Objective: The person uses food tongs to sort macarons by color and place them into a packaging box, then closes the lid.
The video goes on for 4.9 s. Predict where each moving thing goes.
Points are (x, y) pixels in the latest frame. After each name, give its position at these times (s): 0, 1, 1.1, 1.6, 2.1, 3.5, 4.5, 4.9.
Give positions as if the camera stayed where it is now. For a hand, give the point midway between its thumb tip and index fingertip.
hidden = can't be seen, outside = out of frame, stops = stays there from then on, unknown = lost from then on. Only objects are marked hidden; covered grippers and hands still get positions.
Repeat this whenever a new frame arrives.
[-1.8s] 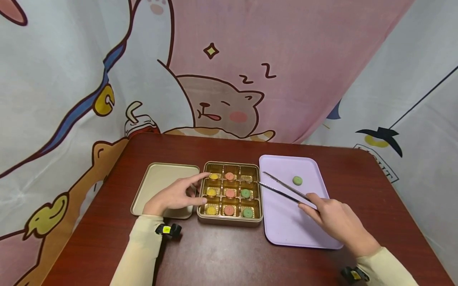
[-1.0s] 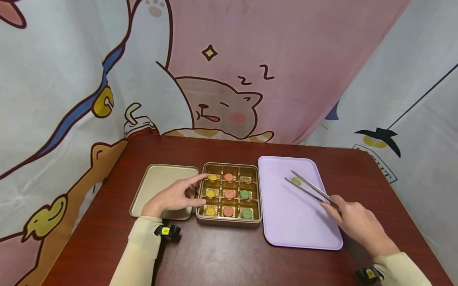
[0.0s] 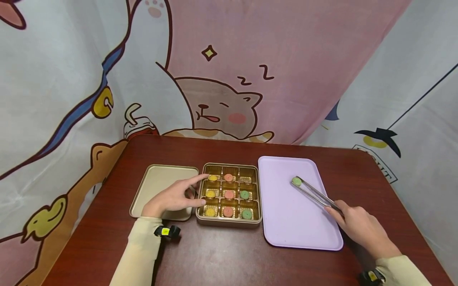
green macaron: (296, 181) (296, 181) (296, 181) (290, 173) (281, 172) (245, 180) stops
metal food tongs: (323, 200) (322, 200) (322, 200) (316, 194) (307, 193) (290, 188) (350, 198) (367, 205)
right hand: (337, 210) (335, 210) (335, 210) (331, 204) (322, 203) (302, 198) (368, 212) (382, 217)

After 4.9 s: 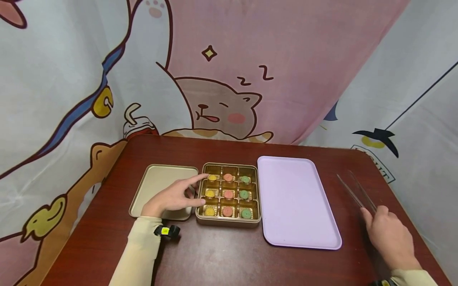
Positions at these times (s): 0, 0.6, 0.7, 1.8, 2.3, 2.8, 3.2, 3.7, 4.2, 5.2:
metal food tongs: (366, 203) (369, 208) (369, 208) (369, 213) (379, 217) stops
left hand: (212, 188) (211, 188) (212, 189) (211, 189) (209, 187) (184, 184) (157, 185) (150, 187) (155, 188) (145, 182)
right hand: (380, 216) (383, 220) (383, 220) (380, 226) (358, 201) (290, 185) (245, 183) (210, 187) (204, 188) (204, 188)

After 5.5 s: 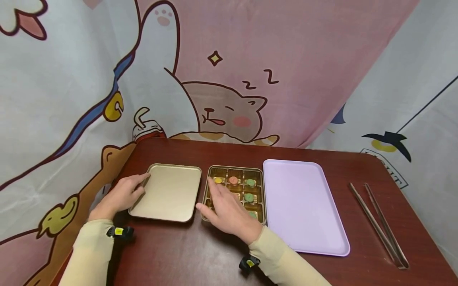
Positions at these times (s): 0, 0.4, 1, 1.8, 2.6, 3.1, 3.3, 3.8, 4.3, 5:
square gold tin lid: (167, 191) (171, 189) (181, 190) (234, 191) (237, 189) (241, 175) (239, 178) (235, 183) (234, 188) (234, 192)
left hand: (151, 180) (155, 176) (162, 175) (212, 179) (213, 179) (214, 180) (216, 171) (213, 167) (213, 173) (215, 178)
right hand: (208, 190) (205, 188) (215, 187) (269, 189) (276, 190) (276, 185) (272, 181) (268, 171) (265, 176) (266, 181)

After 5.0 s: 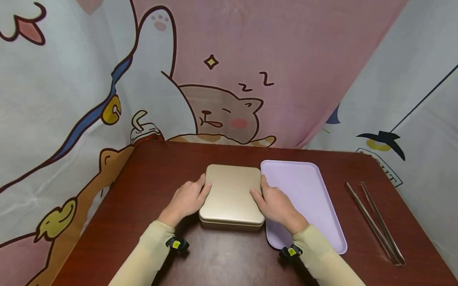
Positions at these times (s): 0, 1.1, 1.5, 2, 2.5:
left hand: (212, 179) (223, 175) (227, 177) (225, 179) (224, 193)
right hand: (263, 182) (256, 176) (251, 178) (250, 181) (248, 197)

